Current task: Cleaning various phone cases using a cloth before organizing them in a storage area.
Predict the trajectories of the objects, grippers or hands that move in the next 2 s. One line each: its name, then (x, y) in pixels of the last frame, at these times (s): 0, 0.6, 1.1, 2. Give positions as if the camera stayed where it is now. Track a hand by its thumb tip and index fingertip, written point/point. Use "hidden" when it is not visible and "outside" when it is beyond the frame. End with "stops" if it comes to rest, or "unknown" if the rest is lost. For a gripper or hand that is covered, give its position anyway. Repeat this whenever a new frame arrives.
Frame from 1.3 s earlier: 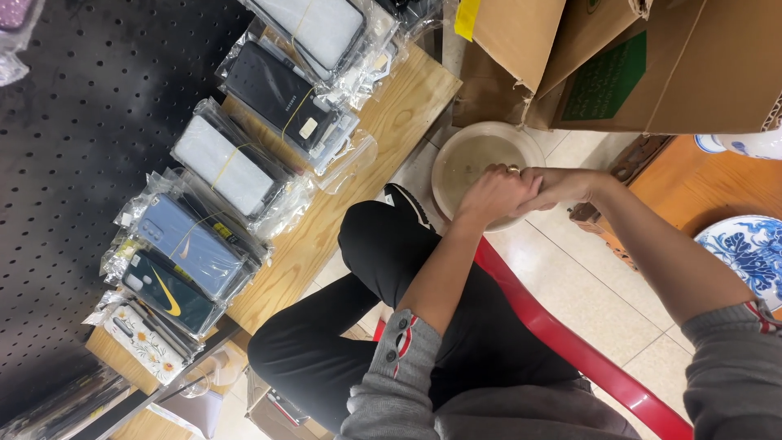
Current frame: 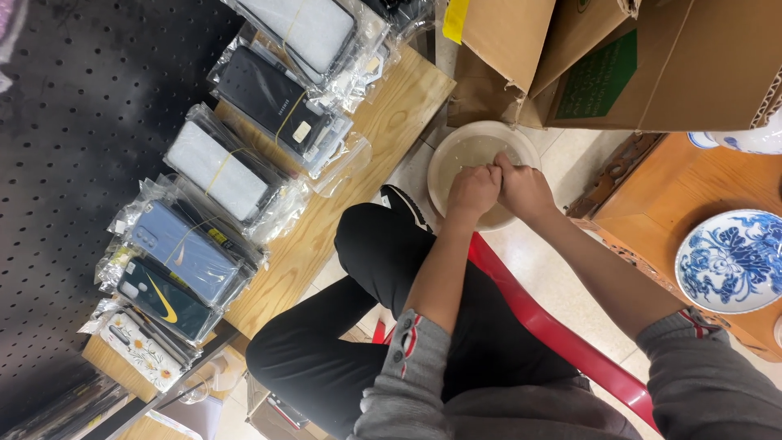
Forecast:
left hand: (491, 164)/(489, 190) (498, 161)/(485, 187) (519, 170)/(500, 181) (489, 176)/(489, 194)
right hand: (504, 181)/(500, 172) (495, 209)/(490, 154) (495, 206)/(494, 195) (498, 182)/(499, 174)

